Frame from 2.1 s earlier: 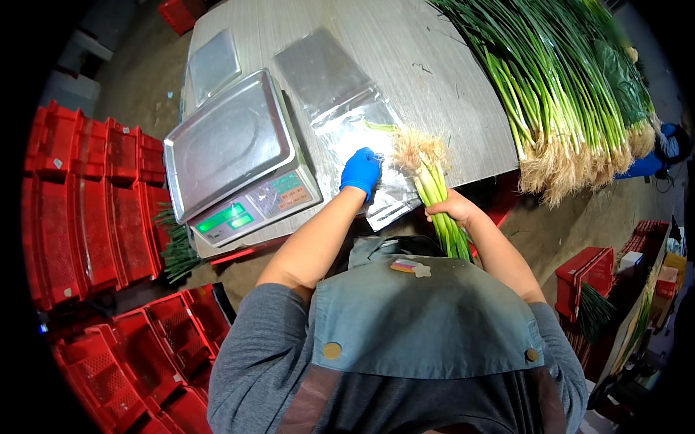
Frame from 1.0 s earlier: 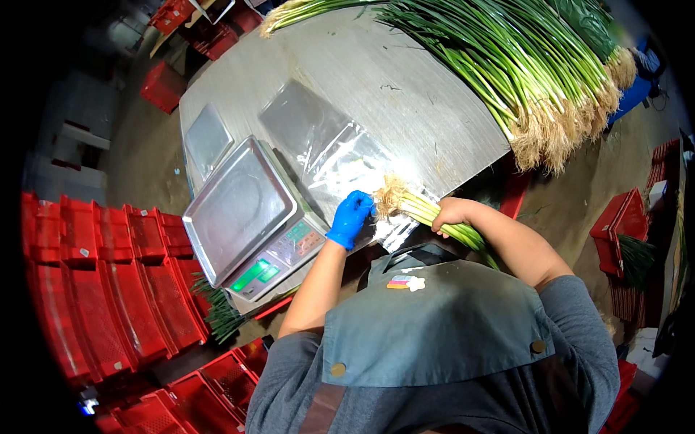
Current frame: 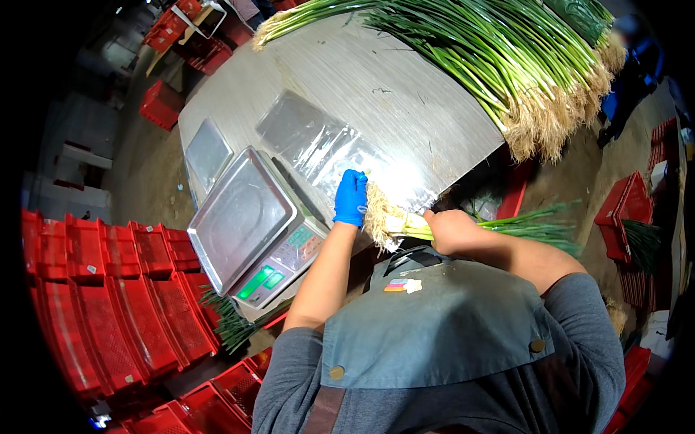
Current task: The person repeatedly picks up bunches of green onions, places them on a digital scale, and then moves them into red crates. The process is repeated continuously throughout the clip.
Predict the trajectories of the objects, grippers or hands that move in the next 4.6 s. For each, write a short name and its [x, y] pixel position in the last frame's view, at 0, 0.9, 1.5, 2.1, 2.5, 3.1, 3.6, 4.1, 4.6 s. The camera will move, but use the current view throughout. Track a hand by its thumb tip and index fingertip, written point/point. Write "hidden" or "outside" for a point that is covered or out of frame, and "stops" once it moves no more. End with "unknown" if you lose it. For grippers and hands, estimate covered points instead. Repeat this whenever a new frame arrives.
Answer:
bunch of green onions: [456, 228] [470, 208] [443, 213] [431, 224] [453, 222] [443, 218] [464, 195] [456, 207] [328, 284]
clear plastic sleeve bag: [358, 179] [361, 186] [360, 183] [361, 181] [362, 179] [362, 162] [411, 142] [408, 145] [234, 275]
left hand: [362, 176]/[358, 179] [357, 197]/[357, 188] [364, 193]/[362, 196] [362, 197]/[367, 193] [368, 189]/[369, 193] [399, 210]/[399, 203] [450, 217]/[453, 213] [447, 188]/[430, 173] [275, 273]/[269, 265]
right hand: [439, 237]/[434, 222] [468, 223]/[471, 207] [440, 225]/[436, 216] [432, 236]/[428, 221] [434, 229]/[429, 216] [431, 228]/[429, 225] [454, 205]/[451, 202] [445, 219]/[443, 219] [417, 292]/[379, 268]

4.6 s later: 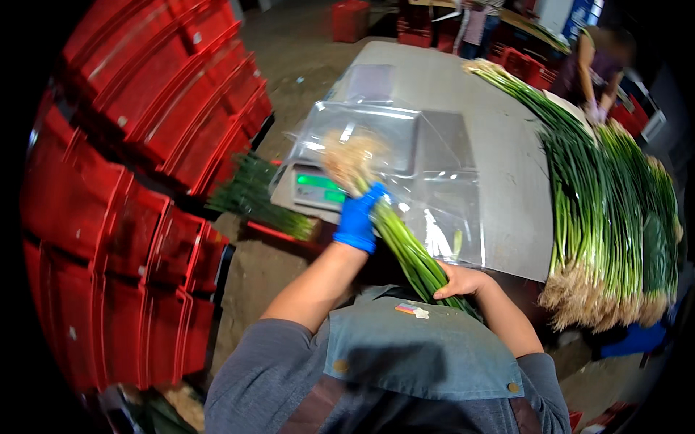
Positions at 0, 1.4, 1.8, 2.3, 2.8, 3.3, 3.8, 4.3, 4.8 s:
bunch of green onions: [396, 233] [272, 238] [220, 192] [259, 164] [259, 163] hidden hidden hidden hidden
clear plastic sleeve bag: [347, 157] [271, 248] [231, 217] [261, 179] hidden hidden hidden hidden hidden
clear plastic sleeve bag: [440, 217] [440, 217] [440, 217] [440, 217] [440, 217] [456, 219] [457, 211] stops
left hand: [377, 188]/[373, 181] [254, 234]/[254, 235] [210, 197]/[209, 197] [245, 174]/[247, 177] [219, 141]/[219, 136] [449, 240]/[463, 216] stops
right hand: [433, 301]/[419, 265] [292, 235]/[297, 243] [268, 187]/[264, 181] [280, 202]/[279, 199] [438, 233]/[444, 236] [473, 272]/[474, 272] [583, 242]/[597, 248] [568, 246]/[586, 235] [586, 232]/[601, 237]

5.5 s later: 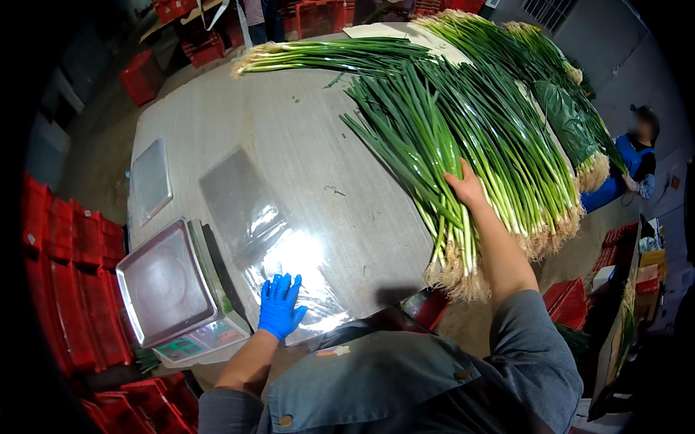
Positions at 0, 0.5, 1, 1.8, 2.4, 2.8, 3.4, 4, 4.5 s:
bunch of green onions: [429, 179] [367, 193] [384, 216] [349, 230] [341, 234] [336, 241] [331, 238] [330, 235] [338, 243]
right hand: [445, 174]/[460, 158] [365, 233]/[363, 201] [408, 262]/[420, 238] [376, 284]/[378, 267] [366, 297]/[378, 284] [356, 289]/[361, 291] [344, 328]/[354, 314] [364, 289]/[387, 258] [354, 292]/[349, 292]

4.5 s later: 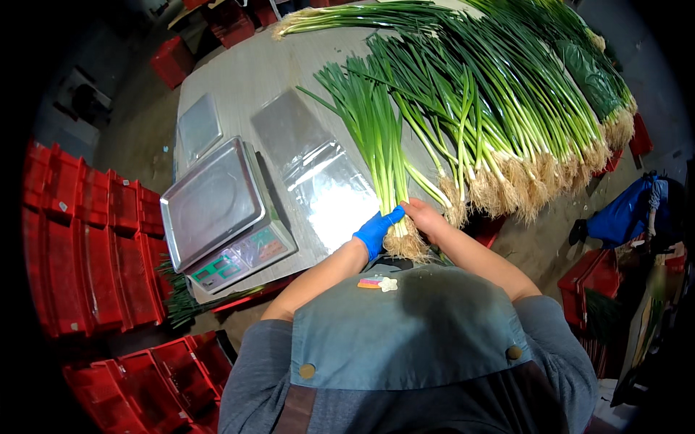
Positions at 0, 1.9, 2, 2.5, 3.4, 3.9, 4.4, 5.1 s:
bunch of green onions: [383, 157] [307, 112] [252, 137] [205, 221] [201, 214] [201, 214] [207, 211] [202, 213]
single green onion: hidden hidden hidden hidden hidden hidden [223, 182] [406, 110]
left hand: [400, 209]/[405, 209] [266, 120]/[282, 104] [190, 154]/[206, 128] [143, 271]/[156, 256] [180, 280]/[188, 277] [160, 289]/[146, 290] [238, 203]/[225, 183] [294, 213]/[263, 185]
right hand: [400, 204]/[394, 208] [436, 229]/[421, 169] [403, 215]/[374, 156] [288, 181]/[256, 171] [306, 160]/[284, 133] [340, 141]/[330, 126] [254, 163]/[256, 155] [436, 149]/[437, 139]

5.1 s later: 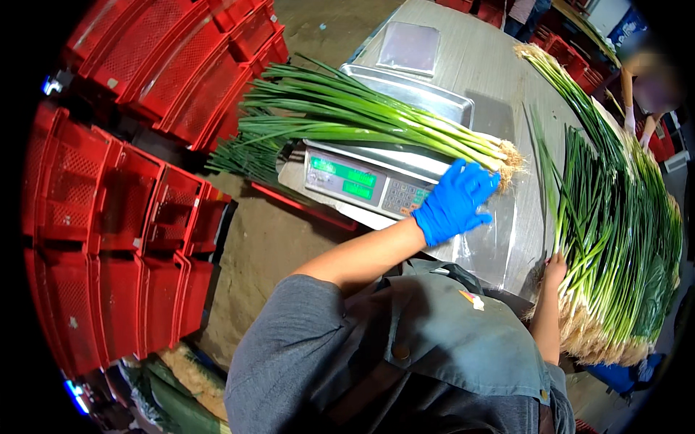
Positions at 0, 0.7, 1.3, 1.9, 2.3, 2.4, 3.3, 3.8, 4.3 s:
bunch of green onions: [380, 119] [380, 119] [377, 120] [369, 120] [385, 123] [387, 123] [371, 121] [386, 124] [395, 121]
single green onion: [558, 206] [544, 197] [544, 197] [544, 197] hidden hidden hidden hidden hidden
single green onion: hidden hidden [407, 109] [424, 85] [577, 169] [573, 181] [548, 210] hidden hidden
left hand: [486, 217]/[494, 176] [469, 206]/[483, 173] [422, 158]/[435, 129] [439, 159]/[453, 127] [436, 153]/[450, 130] [436, 153]/[450, 130] [472, 269]/[502, 235] [443, 171]/[459, 119] [432, 134]/[438, 128]
right hand: [553, 252]/[558, 246] [550, 275]/[560, 264] [486, 145]/[489, 136] [485, 118]/[486, 115] [548, 160]/[544, 157] [551, 167]/[548, 164] [537, 273]/[553, 267] [542, 194]/[544, 184] [528, 194]/[516, 195]

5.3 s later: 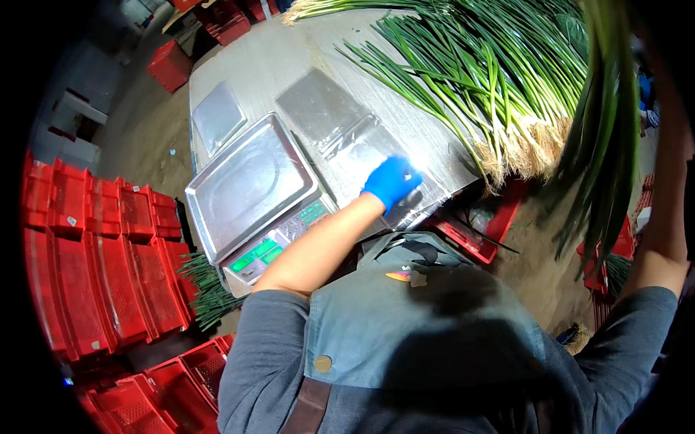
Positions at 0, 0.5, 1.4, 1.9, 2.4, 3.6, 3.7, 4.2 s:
bunch of green onions: [603, 119] [474, 201] [454, 212] [435, 213] [443, 223] [458, 198] [455, 201] [402, 194]
clear plastic sleeve bag: [382, 171] [381, 173] [374, 172] [375, 172] [375, 161] [421, 134] [421, 143] [333, 127]
left hand: [421, 175]/[410, 170] [403, 191]/[392, 193] [399, 189]/[391, 191] [387, 182]/[388, 181] [406, 190]/[406, 187] [425, 204]/[423, 200] [429, 198]/[425, 191] [384, 158]/[376, 151]
right hand: [562, 10]/outside [454, 202]/[450, 194] [440, 214]/[438, 210] [433, 222]/[434, 210] [432, 230]/[433, 224] [445, 199]/[439, 196] [439, 202]/[438, 201] [428, 225]/[413, 205]

